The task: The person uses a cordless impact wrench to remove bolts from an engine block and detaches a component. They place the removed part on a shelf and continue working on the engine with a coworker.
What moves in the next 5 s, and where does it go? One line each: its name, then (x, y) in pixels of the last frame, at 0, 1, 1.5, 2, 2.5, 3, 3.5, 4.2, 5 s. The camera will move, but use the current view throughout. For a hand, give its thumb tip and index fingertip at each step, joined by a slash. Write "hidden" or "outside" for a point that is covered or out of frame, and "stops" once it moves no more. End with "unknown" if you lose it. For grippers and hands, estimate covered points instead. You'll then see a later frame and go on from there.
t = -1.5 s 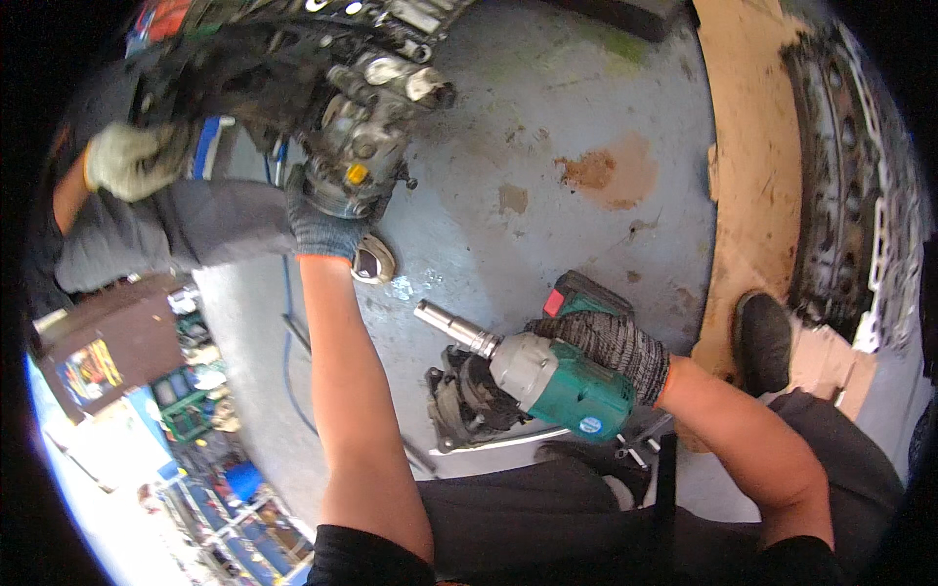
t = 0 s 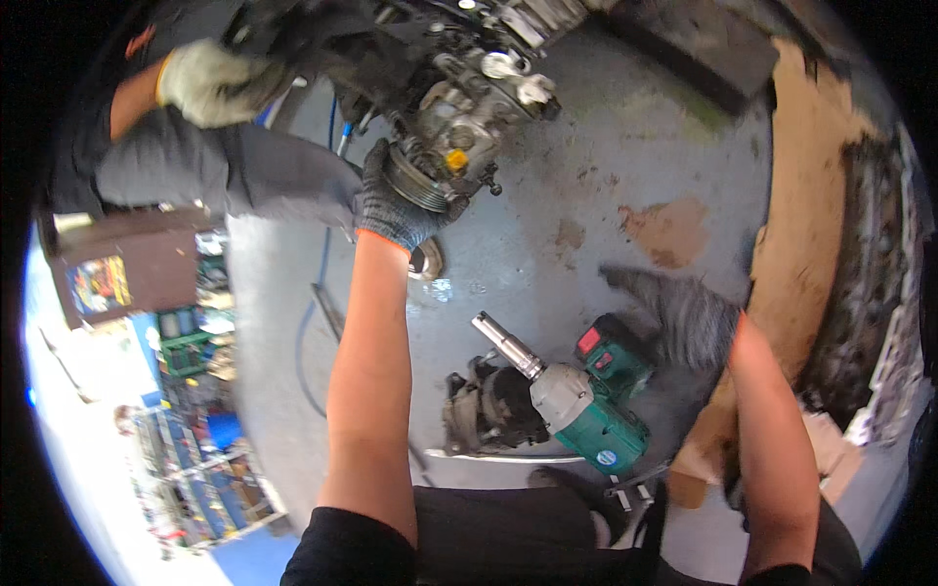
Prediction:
green cordless impact wrench: (586, 415) (544, 382) (603, 266) (599, 320) (680, 295) (663, 317) (630, 339) (711, 342) (624, 361)
metal AC compressor with pulley and yellow cap: (459, 132) (421, 127) (427, 130) (409, 126) (423, 129) (411, 131) (419, 125) (467, 110) (480, 98)
left hand: (397, 141)/(447, 129) (437, 193)/(437, 159) (439, 210)/(444, 162) (376, 152)/(421, 142) (403, 159)/(428, 156) (389, 159)/(416, 151) (363, 145)/(422, 147) (374, 130)/(423, 124) (484, 165)/(456, 172)
right hand: (638, 338)/(610, 271) (581, 386)/(572, 344) (613, 342)/(622, 295) (601, 350)/(594, 302) (674, 329)/(667, 295) (665, 343)/(663, 314) (634, 358)/(635, 330) (680, 342)/(676, 311) (596, 347)/(601, 295)

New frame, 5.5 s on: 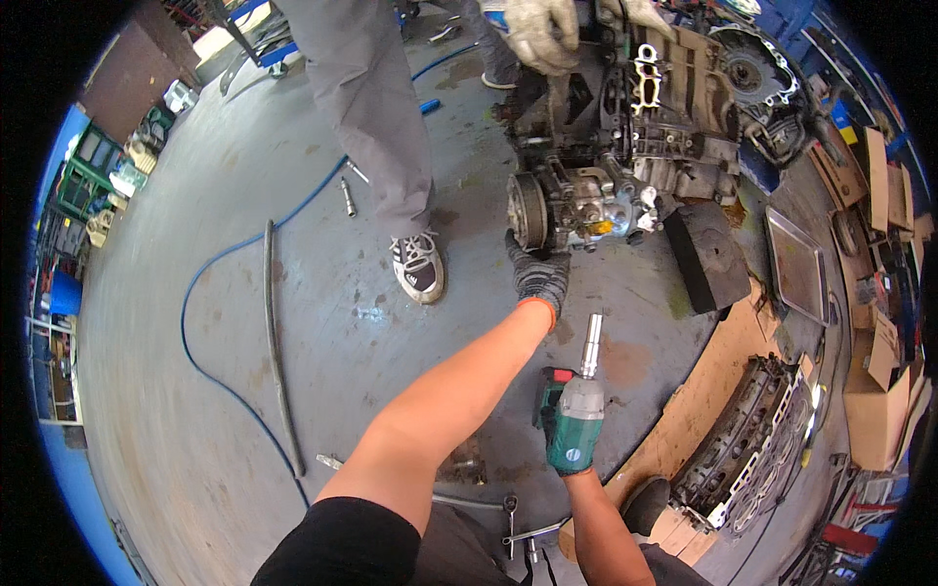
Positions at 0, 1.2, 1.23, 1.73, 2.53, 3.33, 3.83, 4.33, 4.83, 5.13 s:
green cordless impact wrench: (577, 419) (597, 347) (597, 347) (593, 406) (573, 417) stops
metal AC compressor with pulley and yellow cap: (579, 205) (587, 204) (587, 202) (592, 204) (585, 206) (593, 208) (530, 225) (598, 199) (573, 199) (575, 200)
left hand: (562, 241)/(514, 223) (558, 195)/(523, 173) (558, 195)/(523, 174) (541, 186)/(527, 172) (544, 186)/(519, 179) (543, 188)/(518, 186) (511, 173)/(527, 176) (569, 182)/(583, 193) (542, 181)/(563, 198) (583, 200)/(584, 214)
right hand: (565, 392)/(565, 392) (608, 343)/(605, 332) (605, 345)/(603, 332) (572, 406)/(575, 390) (609, 310)/(606, 290) (580, 269)/(574, 266) (629, 398)/(628, 380) (595, 239)/(589, 214) (569, 232)/(569, 216) (574, 240)/(574, 220)

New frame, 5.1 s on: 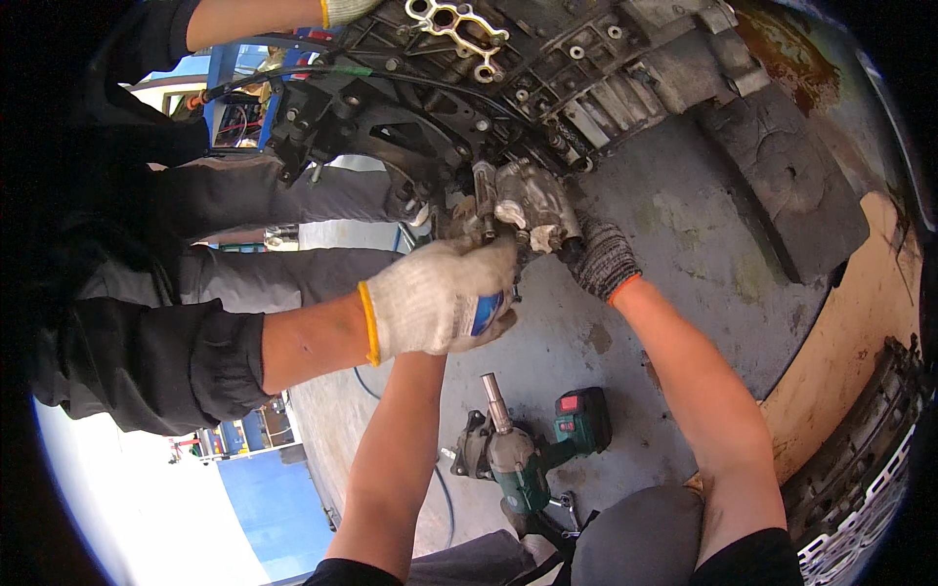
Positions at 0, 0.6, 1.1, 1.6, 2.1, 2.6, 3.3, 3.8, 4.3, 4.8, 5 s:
metal AC compressor with pulley and yellow cap: (520, 209) (490, 209) (540, 232) (540, 219) (517, 228) (506, 225) (517, 220) (527, 248) (521, 222) (521, 226) (523, 218)
left hand: (479, 238)/(509, 239) (523, 300)/(528, 277) (470, 201)/(496, 185) (467, 196)/(493, 188) (466, 213)/(484, 197) (448, 210)/(475, 199) (446, 210)/(473, 198) (441, 199)/(466, 183) (452, 217)/(470, 206) (450, 213)/(477, 202) (460, 213)/(479, 202)
right hand: (564, 240)/(566, 210) (546, 161)/(529, 195) (577, 166)/(562, 175) (565, 153)/(543, 151) (550, 244)/(538, 206) (541, 229)/(520, 176) (528, 160)/(550, 164) (522, 164)/(547, 147) (532, 163)/(557, 159) (526, 167)/(541, 169) (528, 160)/(539, 157)

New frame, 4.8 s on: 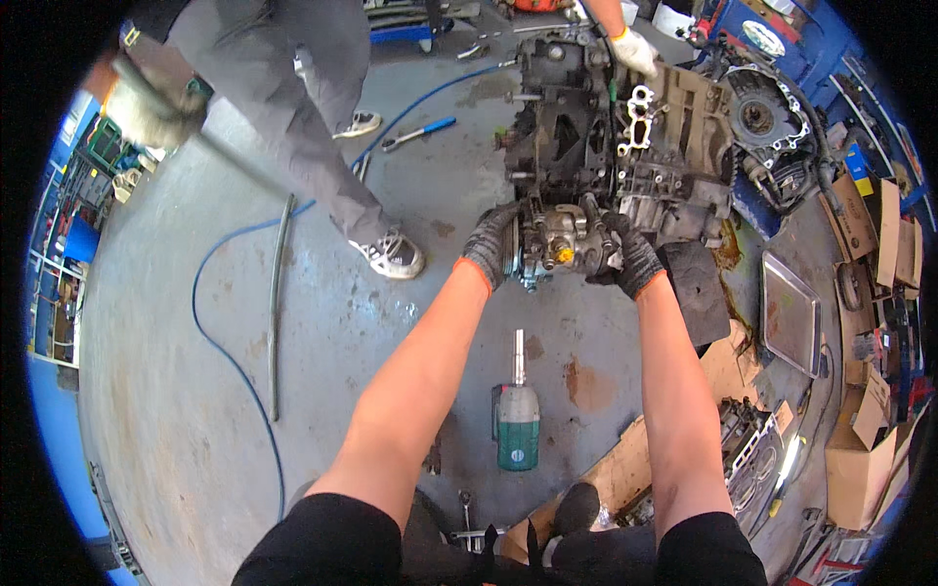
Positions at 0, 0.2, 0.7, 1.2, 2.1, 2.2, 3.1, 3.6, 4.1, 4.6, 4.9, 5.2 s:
metal AC compressor with pulley and yellow cap: (561, 239) (561, 235) (607, 261) (720, 408) (633, 466) (630, 471) (630, 477) outside hidden hidden hidden hidden
left hand: (514, 197)/(532, 204) (515, 202)/(527, 204) (559, 217)/(588, 222) (665, 364)/(681, 366) (614, 439)/(644, 450) (609, 443)/(636, 456) (604, 437)/(614, 442) outside unknown
right hand: (608, 211)/(591, 214) (608, 208)/(593, 207) (666, 223)/(647, 223) (777, 376)/(754, 358) (674, 430)/(650, 441) (671, 437)/(644, 450) (666, 498)/(666, 442) outside/(690, 578) unknown

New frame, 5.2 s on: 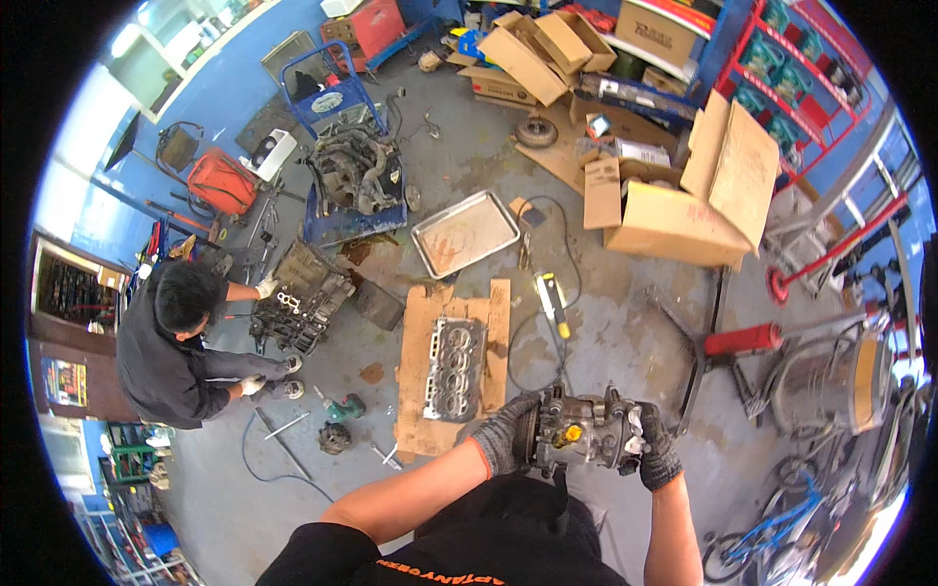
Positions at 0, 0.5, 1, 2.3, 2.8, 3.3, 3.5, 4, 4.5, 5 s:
metal AC compressor with pulley and yellow cap: (580, 431) (612, 222) (566, 56) outside outside outside outside outside outside (434, 20)
left hand: (538, 394)/(562, 403) (565, 198)/(588, 203) (526, 40)/(542, 42) outside outside outside outside outside outside (429, 18)/(434, 28)
right hand: (643, 410)/(621, 406) (673, 183)/(644, 203) (607, 40)/(587, 53) outside outside outside outside outside outside (449, 21)/(452, 19)

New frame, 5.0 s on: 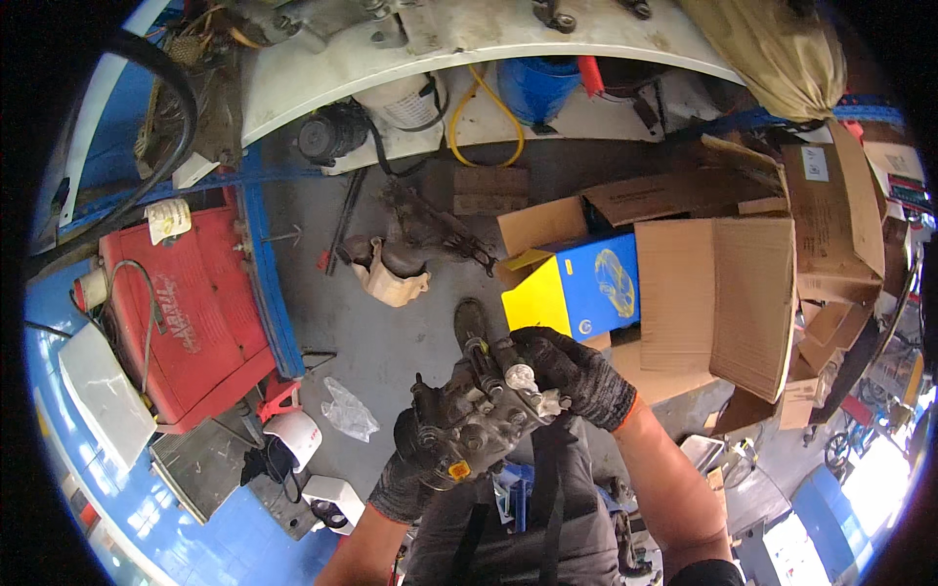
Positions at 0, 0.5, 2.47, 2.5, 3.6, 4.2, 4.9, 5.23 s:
metal AC compressor with pulley and yellow cap: (476, 418) (469, 424) (756, 74) (753, 66) outside outside hidden hidden
left hand: (422, 400)/(464, 382) (417, 392)/(466, 384) (793, 78)/(778, 63) (793, 69)/(780, 56) outside (504, 347)/(505, 333) (447, 333)/(451, 327) (763, 448)/(756, 428)
right hand: (534, 381)/(517, 345) (512, 400)/(496, 357) (810, 64)/(786, 51) (805, 54)/(781, 40) outside (800, 99)/(790, 78) (607, 560)/(601, 557) (663, 539)/(656, 534)

